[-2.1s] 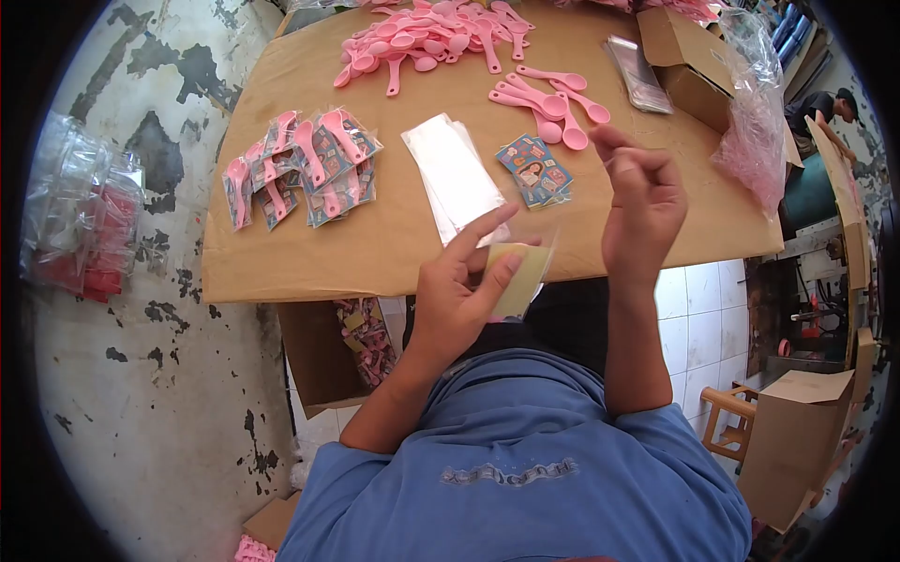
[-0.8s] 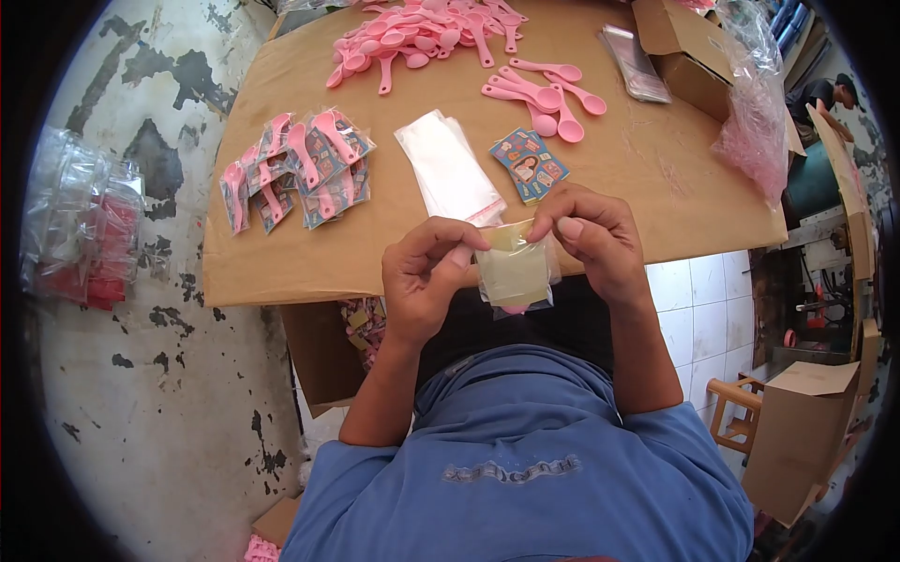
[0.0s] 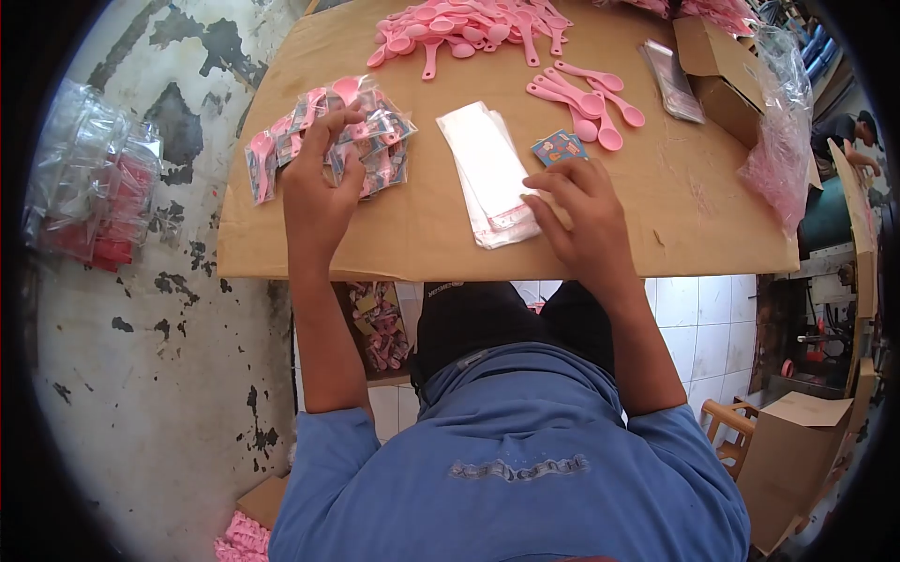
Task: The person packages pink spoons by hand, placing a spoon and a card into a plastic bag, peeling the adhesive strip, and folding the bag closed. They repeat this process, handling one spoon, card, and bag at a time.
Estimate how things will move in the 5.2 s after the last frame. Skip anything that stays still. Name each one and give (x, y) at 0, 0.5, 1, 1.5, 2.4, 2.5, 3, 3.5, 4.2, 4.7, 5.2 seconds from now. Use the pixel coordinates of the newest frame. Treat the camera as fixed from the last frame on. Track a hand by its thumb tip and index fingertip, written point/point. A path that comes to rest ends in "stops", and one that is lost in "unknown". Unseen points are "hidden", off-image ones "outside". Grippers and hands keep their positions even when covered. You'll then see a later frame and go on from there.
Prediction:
bagged pink spoon with card: (361, 110) (389, 84) stops
bagged pink spoon with card: hidden hidden hidden (336, 125) (324, 125) (316, 128) (304, 150) (460, 192) (520, 232) (524, 248) (514, 224)
left hand: (356, 149)/(357, 120) (373, 174)/(351, 111) (386, 181)/(365, 152) (334, 147)/(333, 142) (303, 128)/(307, 127) (289, 119)/(294, 119) (271, 119)/(282, 110) (429, 169)/(431, 146) (484, 200)/(483, 177) (472, 218)/(471, 203) (499, 213)/(491, 169)
right hand: (533, 202)/(538, 186) (520, 206)/(524, 198) (529, 198)/(530, 187) (527, 199)/(527, 186) (363, 178)/(355, 167) (361, 177)/(344, 159) (321, 159)/(326, 138) (475, 183)/(471, 182) (549, 186)/(534, 175) (570, 204)/(555, 214) (550, 200)/(547, 148)

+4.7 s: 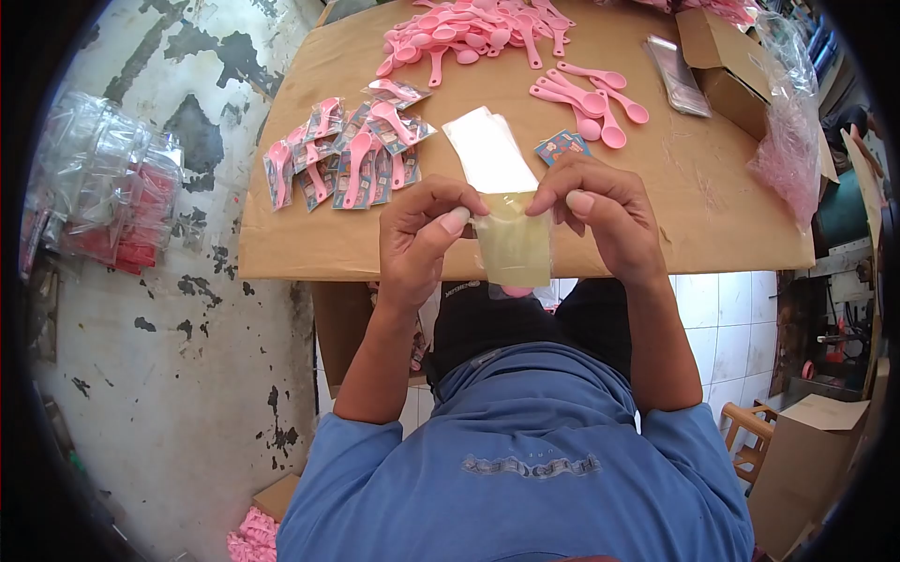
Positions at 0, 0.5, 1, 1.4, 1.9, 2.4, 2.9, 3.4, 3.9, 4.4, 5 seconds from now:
bagged pink spoon with card: (515, 244) (506, 221) (501, 205) (504, 206) (513, 217) (350, 135) (352, 149) (353, 162) (354, 147) stops
pile of bagged pink spoons: (343, 152) (343, 152) (343, 152) (343, 152) (343, 152) (343, 152) (335, 150) (320, 150) stops
blue printed card: (561, 146) (561, 146) (561, 146) (561, 146) (561, 146) (561, 146) (561, 146) (569, 150) (600, 148) (635, 153) (620, 156)
clear plastic bag: (485, 150) (485, 150) (485, 150) (485, 150) (485, 150) (485, 150) (485, 150) (485, 150) (485, 150) (499, 159) (428, 168)
left hand: (467, 217)/(466, 203) (492, 212)/(486, 170) (492, 211)/(496, 177) (494, 218)/(496, 178) (499, 235)/(505, 187) (318, 159)/(324, 129) (422, 140)/(409, 96) (358, 175)/(363, 129) (489, 182)/(454, 191) (456, 172)/(446, 182) (419, 173)/(404, 153)
right hand: (558, 201)/(544, 211) (540, 198)/(537, 147) (531, 209)/(541, 203) (541, 192)/(555, 194) (530, 213)/(540, 215) (584, 202)/(595, 213) (583, 175)/(599, 162) (574, 173)/(602, 152) (597, 165)/(609, 169) (612, 161)/(615, 157) (615, 162)/(612, 157)

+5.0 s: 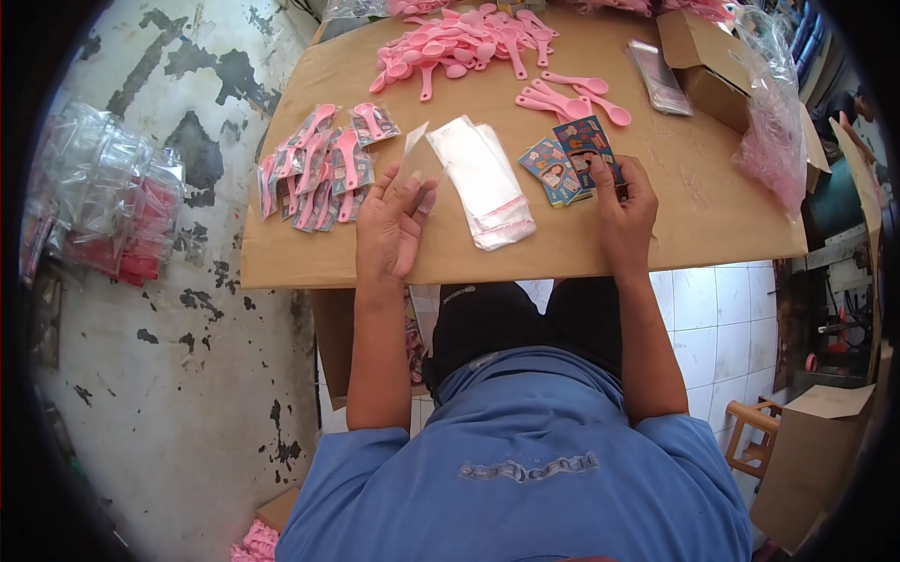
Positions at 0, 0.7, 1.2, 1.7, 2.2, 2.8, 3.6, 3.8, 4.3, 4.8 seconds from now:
blue printed card: (589, 150) (495, 165) (490, 145) (551, 172) (533, 204) (502, 177) (481, 178) (448, 183) (403, 214) (412, 211)
clear plastic bag: (416, 171) (459, 202) (472, 212) (461, 200) (491, 205) (515, 203) (505, 219) (465, 206) (430, 229) (433, 225)
pink plastic spoon: (577, 80) (577, 80) (577, 80) (577, 80) (577, 80) (577, 80) (577, 80) (577, 80) (577, 80) (558, 73)
left hand: (411, 181)/(397, 164) (476, 197)/(436, 164) (439, 180)/(480, 169) (459, 183)/(467, 162) (490, 191)/(501, 167) (527, 204)/(531, 176) (495, 180)/(489, 137) (448, 171)/(458, 146) (394, 191)/(409, 173) (400, 188)/(418, 172)
right hand: (596, 163)/(594, 158) (510, 181)/(512, 188) (515, 184)/(521, 189) (582, 202)/(576, 201) (549, 228)/(544, 227) (544, 205)/(545, 201) (523, 225)/(541, 215) (525, 248)/(518, 234) (607, 70)/(600, 54) (556, 68)/(541, 58)

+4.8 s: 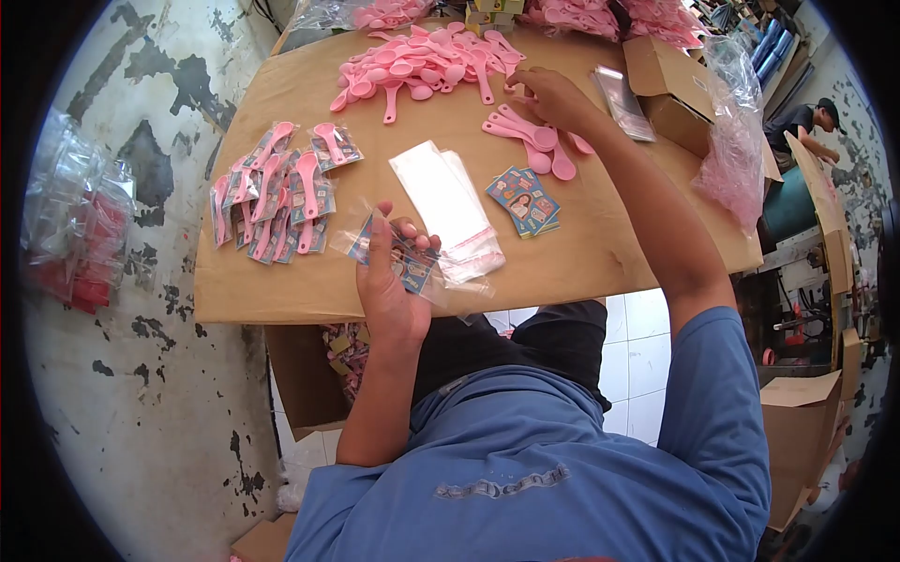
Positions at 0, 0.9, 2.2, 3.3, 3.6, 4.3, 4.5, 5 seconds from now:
blue printed card: (395, 257) (426, 239) (500, 268) (496, 293) (488, 279) (504, 287) (507, 288) (495, 267)
clear plastic bag: (404, 261) (434, 243) (500, 263) (496, 293) (488, 279) (504, 287) (507, 288) (495, 267)
pink plastic spoon: (526, 98) (446, 241) (507, 225) (501, 257) (487, 244) hidden hidden hidden
left hand: (371, 224)/(387, 205) (383, 210)/(414, 184) (493, 246)/(500, 209) (505, 270)/(498, 226) (481, 249)/(490, 227) (471, 268)/(475, 260) (483, 271)/(478, 261) (489, 270)/(488, 233)
right hand: (525, 94)/(511, 84) (502, 263)/(506, 244) (520, 259)/(524, 208) (614, 173)/(619, 165) (581, 232)/(570, 229) (540, 257)/(531, 258) (540, 262)/(534, 258) (509, 266)/(518, 211)

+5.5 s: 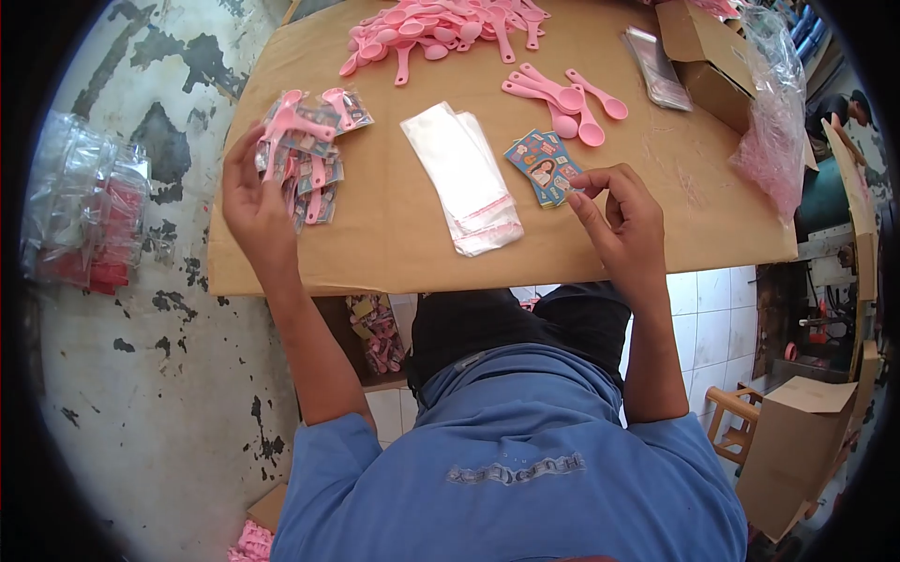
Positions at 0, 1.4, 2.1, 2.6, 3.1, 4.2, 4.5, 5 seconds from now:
blue printed card: (300, 126) (317, 108) stops
clear plastic bag: (300, 126) (317, 108) stops
pink plastic spoon: (298, 122) (315, 108) stops
blue printed card: (544, 166) (544, 166) (566, 149) (523, 190) (521, 216) (514, 225) (483, 209) (391, 213)
clear plastic bag: (457, 171) (403, 194) (400, 191) (449, 159) (483, 192) (528, 230) (491, 219) (393, 218)
left hand: (274, 161)/(263, 124) (441, 194)/(456, 193) (432, 178)/(437, 150) (460, 176)/(467, 150) (479, 182)/(483, 158) (478, 186)/(461, 128) (482, 187)/(485, 141) (352, 173)/(370, 151)
right hand: (574, 200)/(580, 184) (495, 216)/(507, 206) (581, 157)/(591, 158) (547, 201)/(537, 200) (542, 219)/(538, 221) (527, 230)/(534, 229) (511, 225)/(534, 219) (607, 112)/(604, 100)

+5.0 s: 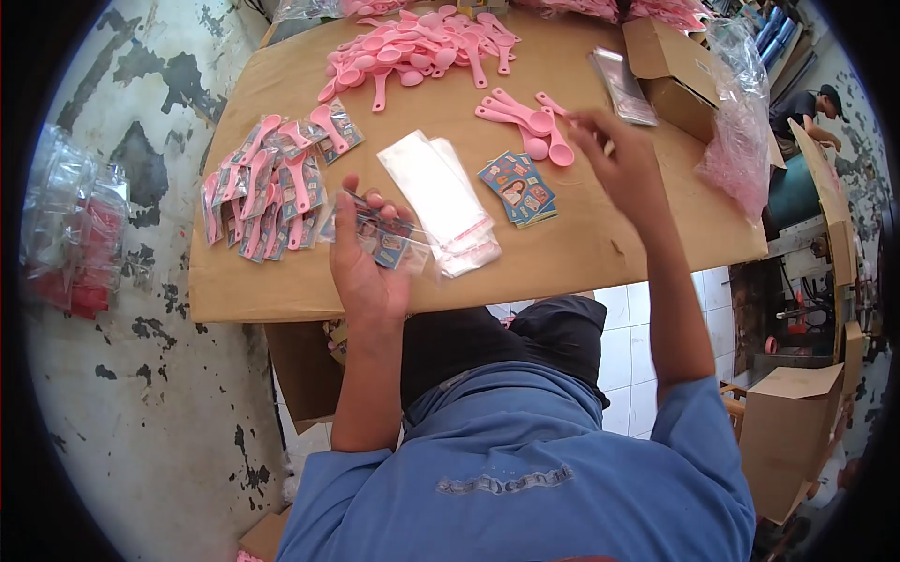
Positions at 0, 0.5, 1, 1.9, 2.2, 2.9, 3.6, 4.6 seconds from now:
blue printed card: (377, 237) (401, 228) (358, 215) (444, 229) (467, 240) (486, 257) (503, 274) (493, 260)
clear plastic bag: (385, 242) (411, 235) (365, 217) (454, 235) (474, 247) (486, 251) (505, 268) (493, 260)
pink plastic spoon: (558, 110) (551, 97) (538, 206) (434, 214) (454, 220) (485, 304) hidden (500, 296)
left hand: (338, 198)/(354, 178) (361, 199)/(369, 165) (301, 208)/(324, 171) (425, 195)/(444, 171) (450, 195)/(482, 175) (485, 232)/(479, 195) (507, 262)/(488, 201) (466, 235)/(465, 219)
right hand: (577, 133)/(574, 122) (555, 99)/(543, 87) (591, 202)/(593, 193) (487, 262)/(505, 221) (513, 252)/(487, 226) (519, 227)/(533, 190) (526, 192)/(532, 177) (522, 226)/(515, 218)

